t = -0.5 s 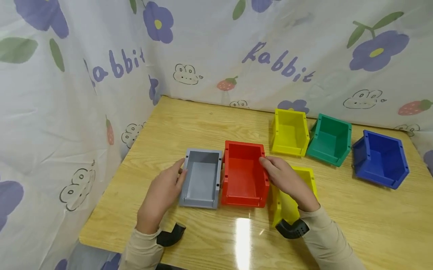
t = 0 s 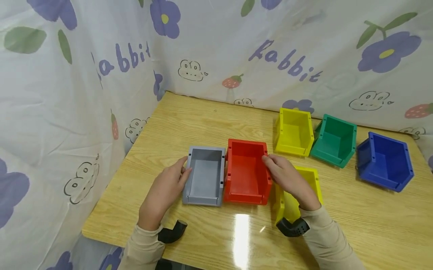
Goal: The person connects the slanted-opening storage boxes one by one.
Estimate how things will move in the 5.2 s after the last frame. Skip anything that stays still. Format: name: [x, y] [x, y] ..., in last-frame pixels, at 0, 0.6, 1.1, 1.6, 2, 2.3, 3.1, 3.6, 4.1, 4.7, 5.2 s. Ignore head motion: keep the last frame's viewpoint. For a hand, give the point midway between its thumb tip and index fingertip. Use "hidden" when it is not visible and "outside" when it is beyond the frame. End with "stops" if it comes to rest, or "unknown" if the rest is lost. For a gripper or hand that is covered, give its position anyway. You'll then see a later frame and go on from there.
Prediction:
gray storage bin: [205, 175] [211, 180] [211, 179] [218, 168] stops
red storage bin: [248, 172] [250, 177] [252, 185] [260, 176] stops
yellow storage bin: [298, 196] [298, 196] [298, 196] [298, 196] [297, 195] [297, 185] [299, 177] [301, 176] [302, 178] [306, 192] [309, 188]
left hand: [184, 162] [223, 162] [221, 170] [225, 169] [224, 168] [225, 167] [230, 168] [230, 167] [231, 167] [269, 173] [268, 178]
right hand: [257, 164] [259, 170] [256, 181] unknown

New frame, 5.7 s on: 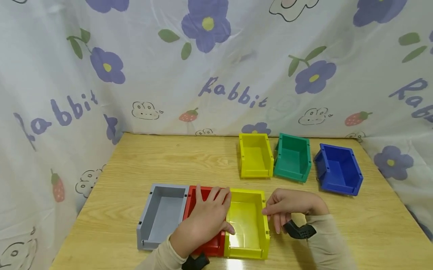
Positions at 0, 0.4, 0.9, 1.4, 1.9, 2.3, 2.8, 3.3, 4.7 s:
yellow storage bin: [246, 223] [220, 203] stops
green storage bin: [293, 157] [293, 157] [297, 177] [294, 195] [289, 197] [285, 196] [285, 197] [284, 199] [264, 204]
left hand: [227, 211] [224, 206] [223, 202] [222, 196] [221, 194] [220, 193] [220, 192] [220, 191] [245, 191]

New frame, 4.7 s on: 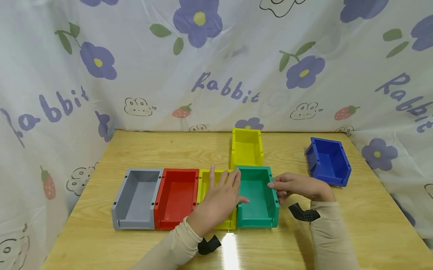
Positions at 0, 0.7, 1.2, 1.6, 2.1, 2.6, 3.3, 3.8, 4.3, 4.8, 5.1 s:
blue storage bin: [328, 161] [328, 161] [325, 162] [307, 190] [299, 194] [293, 184] [293, 186] [297, 188] [292, 197] [268, 191] [268, 191]
right hand: [269, 188] [279, 170] [336, 164] [312, 177] [297, 177] [298, 171] [300, 176] [300, 175] [298, 186] [278, 177] [261, 155]

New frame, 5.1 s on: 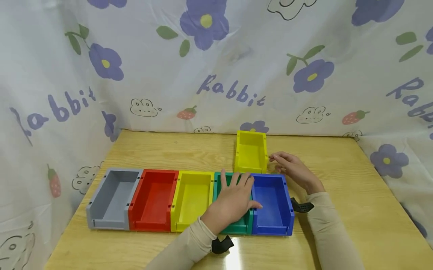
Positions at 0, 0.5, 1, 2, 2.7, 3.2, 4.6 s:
yellow storage bin: [251, 151] [247, 153] [261, 156] [313, 186] [308, 183] [306, 183] hidden
left hand: [251, 190] [250, 191] [250, 191] [247, 183] [245, 181] unknown
right hand: [266, 158] [257, 160] [271, 163] [309, 169] [306, 169] [307, 174] unknown

